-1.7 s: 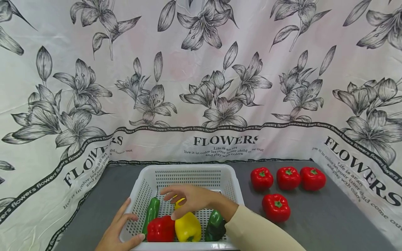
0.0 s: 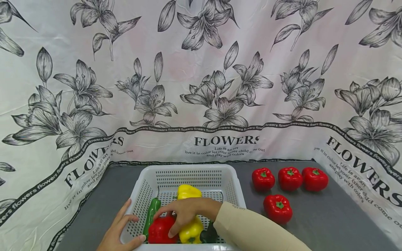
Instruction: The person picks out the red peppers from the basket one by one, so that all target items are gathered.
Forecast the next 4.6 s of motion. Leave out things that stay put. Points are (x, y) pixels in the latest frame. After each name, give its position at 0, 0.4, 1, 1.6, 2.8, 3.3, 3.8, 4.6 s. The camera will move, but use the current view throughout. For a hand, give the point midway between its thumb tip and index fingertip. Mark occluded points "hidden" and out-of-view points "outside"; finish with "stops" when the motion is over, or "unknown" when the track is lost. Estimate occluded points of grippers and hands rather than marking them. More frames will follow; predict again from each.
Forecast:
red bell pepper: (162, 230) (160, 228) (162, 219) (165, 211) (178, 201) (196, 195) (220, 190) (275, 183)
right hand: (166, 226) (165, 221) (164, 211) (165, 203) (182, 193) (200, 187) (225, 182) (278, 176)

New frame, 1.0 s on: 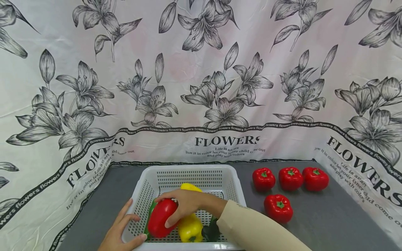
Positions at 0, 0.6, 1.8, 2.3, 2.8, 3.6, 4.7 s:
red bell pepper: (163, 218) (166, 211) (179, 200) (196, 194) (221, 190) (275, 183) (316, 187)
right hand: (165, 211) (165, 202) (183, 192) (201, 186) (225, 182) (278, 176) (318, 181)

